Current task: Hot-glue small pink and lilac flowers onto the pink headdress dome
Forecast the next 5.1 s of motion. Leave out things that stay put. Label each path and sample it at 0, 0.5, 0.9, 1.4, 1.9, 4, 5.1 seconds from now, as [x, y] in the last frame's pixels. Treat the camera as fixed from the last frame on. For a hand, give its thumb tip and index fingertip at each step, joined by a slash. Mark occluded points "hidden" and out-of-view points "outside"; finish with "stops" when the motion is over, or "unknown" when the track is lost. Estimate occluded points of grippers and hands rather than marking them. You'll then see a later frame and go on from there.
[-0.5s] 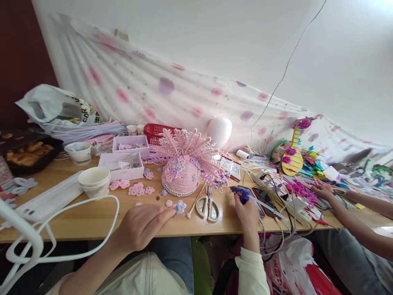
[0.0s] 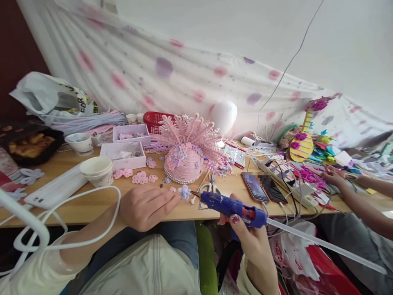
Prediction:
blue hot glue gun: [240, 189] [226, 207] [223, 206] [243, 188] [247, 186] [234, 186] [231, 184]
small lilac flower: [184, 193] [185, 193] [184, 193] [185, 157] [188, 148] hidden hidden
left hand: [165, 207]/[185, 201] [166, 207]/[186, 203] [165, 206]/[183, 200] [183, 161]/[182, 163] [186, 148]/[184, 150] [138, 170]/[144, 171] [135, 175]/[145, 171]

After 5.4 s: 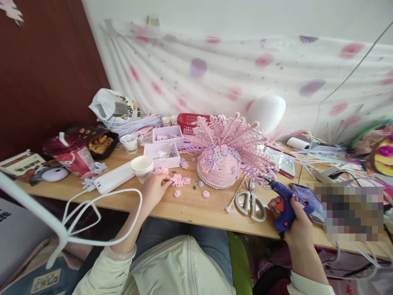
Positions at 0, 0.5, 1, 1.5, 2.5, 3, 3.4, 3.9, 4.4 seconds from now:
blue hot glue gun: [286, 203] [297, 211] [289, 234] [286, 234] [300, 206] stops
pale pink flower: [174, 180] [203, 186] [230, 199] [229, 199] [220, 161] [226, 159] [223, 156] hidden hidden
left hand: [169, 181]/[172, 182] [192, 186]/[198, 190] [217, 197]/[224, 204] [214, 197]/[223, 203] [219, 166]/[215, 164] [222, 160]/[221, 158] [221, 158]/[218, 158] [219, 167]/[226, 157] [217, 167]/[225, 158]
right hand: [289, 197]/[279, 198] [294, 204]/[282, 205] [278, 236]/[271, 238] [276, 237]/[272, 241] [307, 199]/[290, 202] [305, 199]/[291, 201] [303, 198]/[290, 201] stops

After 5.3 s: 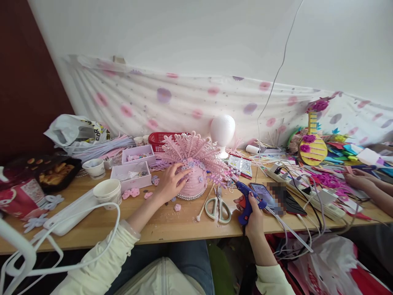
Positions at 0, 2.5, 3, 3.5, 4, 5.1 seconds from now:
blue hot glue gun: [248, 202] [245, 199] [244, 200] [243, 202] [224, 215] hidden
pale pink flower: hidden [151, 199] [148, 198] [146, 197] [173, 203] [173, 198]
left hand: [184, 178]/[191, 171] [136, 203]/[142, 202] [153, 199]/[157, 197] [149, 193]/[152, 192] [170, 198]/[169, 203] [163, 200]/[167, 202]
right hand: [249, 193]/[243, 198] [245, 193]/[244, 198] [243, 193]/[243, 196] [240, 193]/[242, 196] [223, 207]/[216, 211] unknown

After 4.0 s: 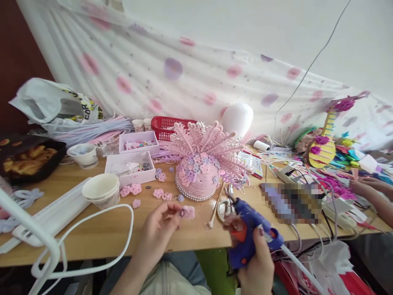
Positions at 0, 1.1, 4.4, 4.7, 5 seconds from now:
blue hot glue gun: [252, 231] hidden [228, 225] [227, 233] [225, 233]
pale pink flower: [189, 212] [188, 206] [172, 216] stops
bright pink flower: [158, 193] [158, 193] [170, 197] [180, 207] [182, 209]
left hand: [185, 206]/[181, 209] [175, 206]/[180, 209] [161, 196]/[165, 199] [164, 215]/[177, 213] [170, 213]/[179, 216]

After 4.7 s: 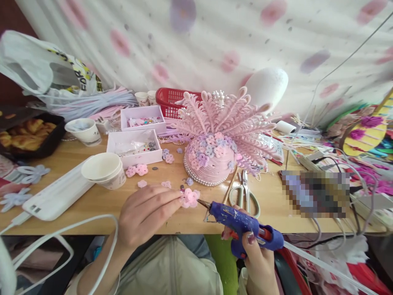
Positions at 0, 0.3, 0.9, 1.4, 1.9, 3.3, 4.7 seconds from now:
blue hot glue gun: [243, 226] [240, 227] [240, 226] [294, 226] [300, 214] [291, 210] [288, 207]
bright pink flower: [190, 197] [192, 200] [191, 199] [200, 173] [218, 164] [213, 160] [213, 160]
left hand: [171, 205]/[186, 204] [178, 204]/[188, 208] [176, 203]/[186, 205] [201, 179]/[194, 176] [223, 171]/[205, 175] [216, 179]/[208, 185] [210, 162]/[213, 142]
right hand: [241, 229]/[229, 225] [236, 229]/[229, 229] [235, 230]/[228, 226] [305, 230]/[275, 221] [315, 209]/[284, 206] [302, 205]/[277, 202] [293, 202]/[271, 201]

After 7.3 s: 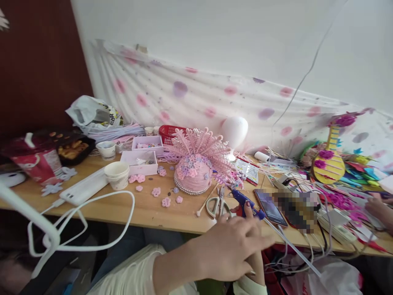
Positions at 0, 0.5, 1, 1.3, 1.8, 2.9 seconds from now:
blue hot glue gun: hidden [243, 209] [244, 210] [239, 193] [222, 202] [237, 210]
pink flower with pearl center: [141, 178] [146, 179] [152, 180] [156, 182] hidden [197, 188]
left hand: [262, 250]/[266, 240] [139, 182]/[146, 179] [151, 181]/[155, 182] [153, 180]/[158, 181] [149, 182]/[159, 177] [195, 192]/[192, 185]

